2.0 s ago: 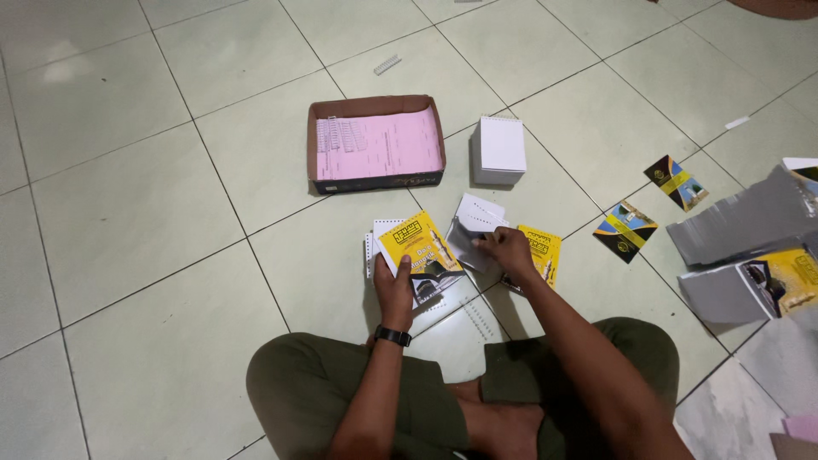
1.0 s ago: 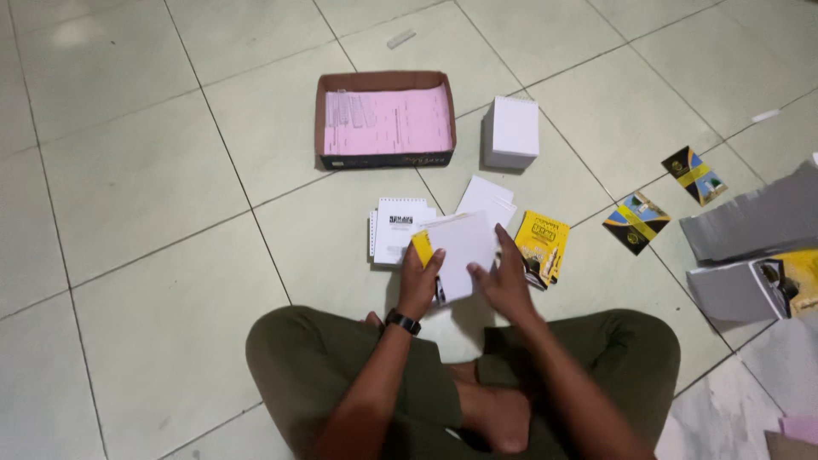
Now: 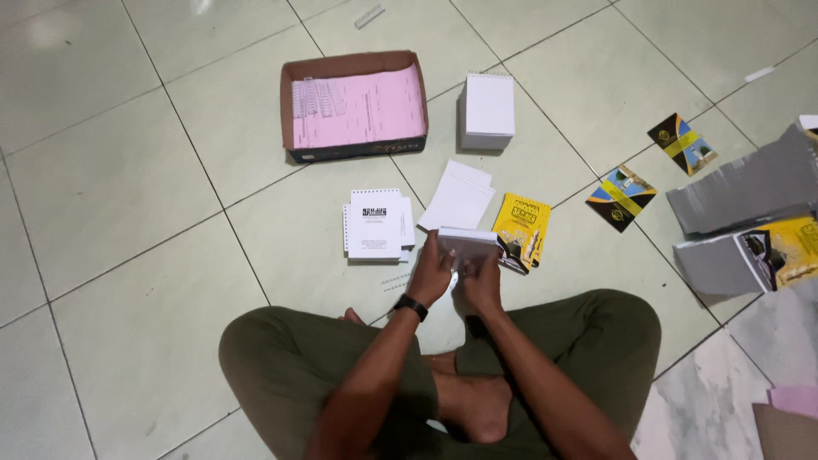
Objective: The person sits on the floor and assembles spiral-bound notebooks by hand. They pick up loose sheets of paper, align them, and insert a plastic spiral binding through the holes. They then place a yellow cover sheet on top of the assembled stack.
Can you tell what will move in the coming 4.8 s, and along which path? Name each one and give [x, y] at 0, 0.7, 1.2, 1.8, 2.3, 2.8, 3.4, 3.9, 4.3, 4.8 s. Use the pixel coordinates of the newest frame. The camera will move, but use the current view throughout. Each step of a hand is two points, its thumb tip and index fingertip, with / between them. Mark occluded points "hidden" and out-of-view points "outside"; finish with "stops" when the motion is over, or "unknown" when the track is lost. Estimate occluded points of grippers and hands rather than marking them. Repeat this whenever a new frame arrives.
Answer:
notebook page stack with yellow cover: [468, 244] [465, 246] [466, 245] [464, 244] [465, 242] [465, 244] [459, 257] [415, 232] [398, 244] [435, 295]
white spiral binding: hidden hidden hidden hidden hidden hidden hidden [488, 256] [458, 269] [451, 257]
left hand: [454, 251]/[442, 226] [449, 253]/[445, 233] [447, 254]/[441, 231] [444, 258]/[442, 228] [449, 253]/[445, 226] [450, 249]/[444, 231] [453, 257]/[441, 234] [418, 233]/[386, 211] [395, 240]/[367, 220] [441, 287]/[432, 254]
right hand: [467, 260]/[485, 242] [471, 266]/[478, 260] [471, 262]/[498, 235] [467, 263]/[504, 223] [468, 263]/[495, 224] [475, 252]/[480, 248] [474, 261]/[480, 240] [480, 250]/[479, 243] [459, 273]/[462, 260] [457, 265]/[459, 253]

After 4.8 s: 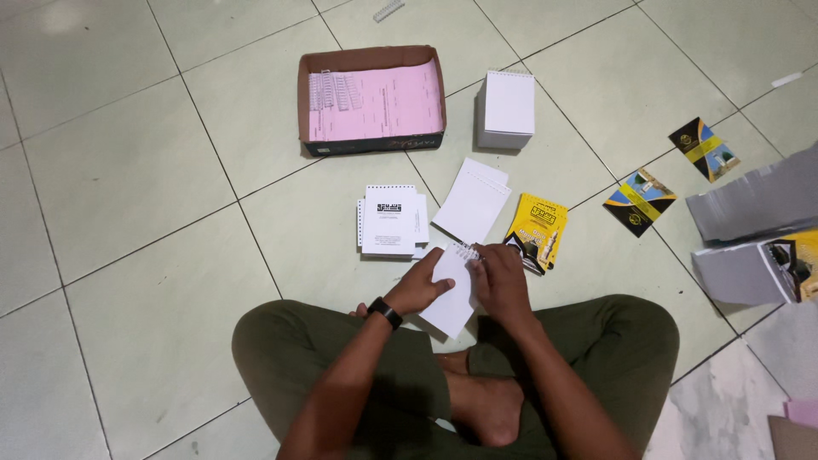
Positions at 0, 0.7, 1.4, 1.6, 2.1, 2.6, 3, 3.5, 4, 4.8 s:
notebook page stack with yellow cover: [450, 293] [453, 302] [453, 308] [451, 308] [457, 314] [455, 313] [455, 314] [451, 307] [448, 303] [450, 296]
white spiral binding: [468, 254] [480, 262] [476, 264] [474, 265] [478, 269] [478, 269] [479, 269] [475, 264] stops
left hand: [456, 284]/[447, 251] [459, 295]/[456, 263] [469, 300]/[461, 258] [467, 299]/[459, 259] [467, 305]/[462, 266] [466, 303]/[460, 264] [468, 304]/[463, 266] [463, 297]/[457, 258] [464, 293]/[457, 254] [450, 288]/[452, 266]
right hand: [473, 263]/[475, 251] [471, 266]/[477, 260] [472, 278]/[479, 271] [476, 267]/[476, 270] [473, 270]/[473, 270] [470, 270]/[472, 268] [472, 268]/[472, 267] [473, 263]/[473, 268] [468, 267]/[477, 270] [477, 270]/[483, 274]

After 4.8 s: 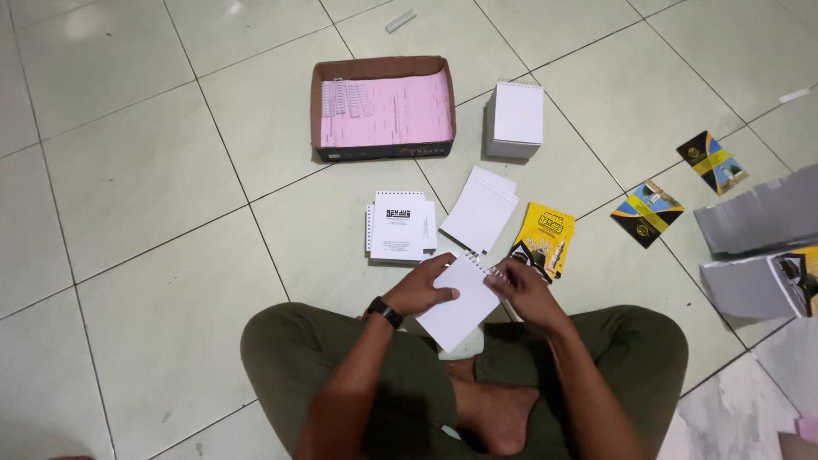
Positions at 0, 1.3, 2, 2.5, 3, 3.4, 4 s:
right hand: [486, 278]/[492, 282] [485, 274]/[489, 272] [485, 275]/[493, 273] [494, 272]/[503, 272] [486, 280]/[489, 258] [487, 276]/[483, 272] [486, 289]/[492, 283]

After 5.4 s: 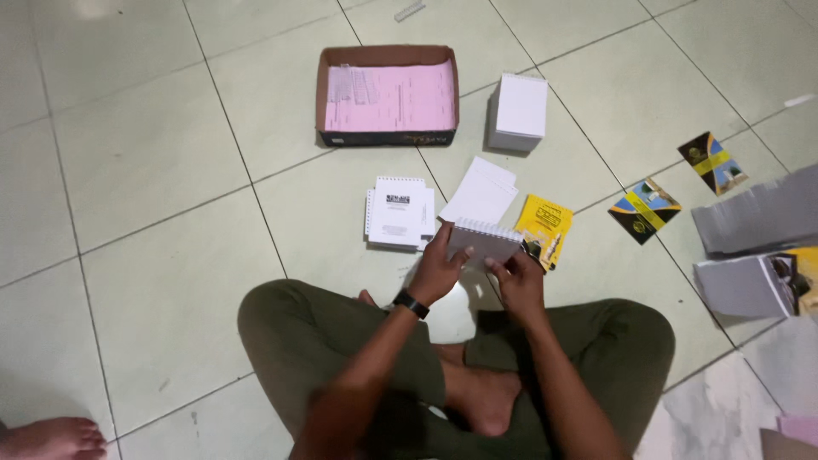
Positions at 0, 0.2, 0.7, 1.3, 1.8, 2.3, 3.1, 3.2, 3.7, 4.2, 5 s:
notebook page stack with yellow cover: [483, 245] [490, 250] [479, 242] [529, 86] [524, 97] stops
white spiral binding: [487, 229] [493, 240] [478, 213] [532, 53] hidden hidden hidden hidden hidden hidden hidden
white punched page stack with black logo: [397, 211] [397, 211] [397, 211] [397, 211] [397, 211] [400, 208] [483, 251] [483, 253] [483, 252] [464, 252] [468, 258]
left hand: [475, 247]/[457, 217] [473, 255]/[464, 230] [468, 246]/[461, 237] [474, 233]/[468, 231] [407, 198]/[409, 189] [377, 221]/[367, 199] [461, 254]/[459, 240] [467, 255]/[468, 238] [480, 256]/[474, 238] [459, 243]/[456, 231] [462, 252]/[461, 240]
right hand: [488, 264]/[495, 251] [491, 266]/[499, 257] [490, 259]/[495, 249] [541, 105]/[554, 96] [473, 156]/[473, 158] [411, 213]/[420, 208] [497, 265]/[499, 253] [498, 265]/[499, 258] [496, 269]/[501, 255] [517, 251]/[536, 233] [538, 253]/[542, 254]

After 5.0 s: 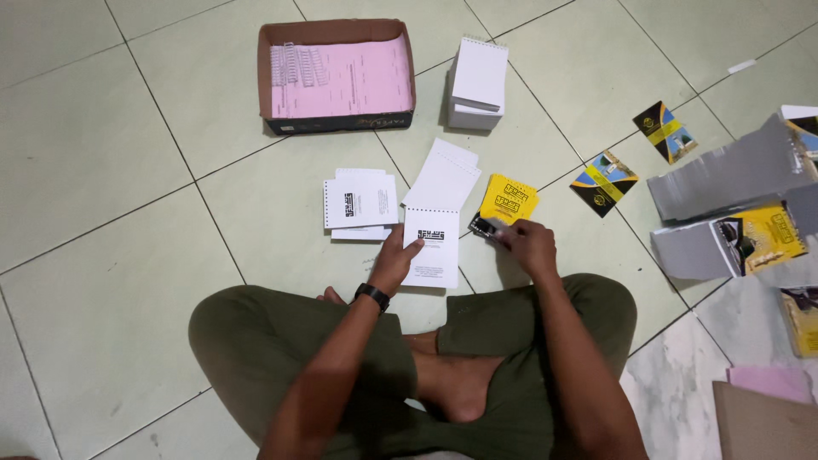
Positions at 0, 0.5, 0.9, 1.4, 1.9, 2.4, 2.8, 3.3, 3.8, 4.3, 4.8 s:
white punched page stack with black logo: [431, 247] [406, 258] [379, 217] [337, 201] [352, 208] [412, 227] [448, 230] [449, 235] [441, 224] [358, 207] [441, 257]
yellow cover sheet: [502, 212] [438, 236] [404, 200] [365, 186] [381, 193] [398, 206] hidden hidden hidden hidden hidden
white and black back cover sheet: [442, 181] [442, 181] [442, 181] [438, 184] [464, 172] [430, 223] hidden hidden hidden hidden hidden
white spiral binding: [375, 260] [375, 260] [375, 260] [375, 260] [375, 260] [375, 260] [375, 260] [375, 260] [414, 252] [459, 243] [510, 232]
left hand: [423, 243]/[421, 229] [412, 234]/[415, 217] [378, 204]/[355, 199] [340, 196]/[329, 188] [358, 204]/[350, 194] [405, 222]/[395, 205] [432, 233]/[426, 212] [430, 246]/[424, 228] [430, 235]/[420, 212] [371, 209]/[338, 198] [446, 261]/[431, 231]
right hand: [501, 236]/[504, 237] [441, 272]/[423, 250] [451, 207]/[456, 189] [440, 206]/[434, 198] [464, 183]/[467, 177] [438, 242]/[463, 209] [464, 244]/[470, 233] [461, 250]/[464, 242] [456, 248]/[469, 227] [400, 275]/[397, 269] [502, 236]/[509, 221]

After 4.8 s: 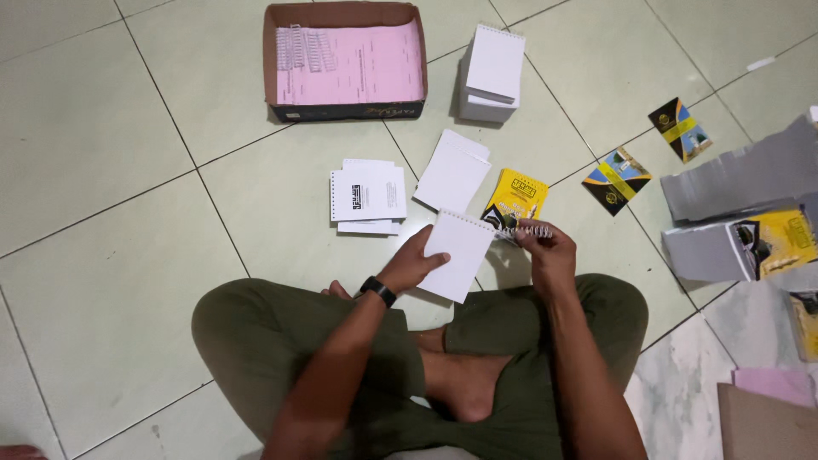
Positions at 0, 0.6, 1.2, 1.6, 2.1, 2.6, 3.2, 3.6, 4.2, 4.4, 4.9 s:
white punched page stack with black logo: [455, 256] [459, 280] [460, 279] [460, 281] [460, 281] [459, 287] stops
white spiral binding: [527, 231] [485, 237] [481, 237] [482, 239] [484, 242] [484, 245] [486, 252] [489, 264] [482, 260] [484, 264] [486, 255]
left hand: [458, 259]/[441, 226] [468, 279]/[461, 247] [474, 277]/[464, 240] [474, 278]/[465, 242] [476, 279]/[465, 242] [474, 283]/[466, 243] [466, 291]/[465, 250] [462, 302]/[466, 264] [456, 294]/[462, 256] stops
right hand: [516, 234]/[523, 218] [477, 242]/[472, 233] [487, 229]/[481, 238] [481, 233]/[477, 241] [487, 234]/[488, 244] [491, 233]/[488, 230] [478, 251]/[477, 248] [471, 258]/[470, 256] [469, 258]/[473, 249] [468, 251]/[466, 251] [475, 248]/[470, 252]

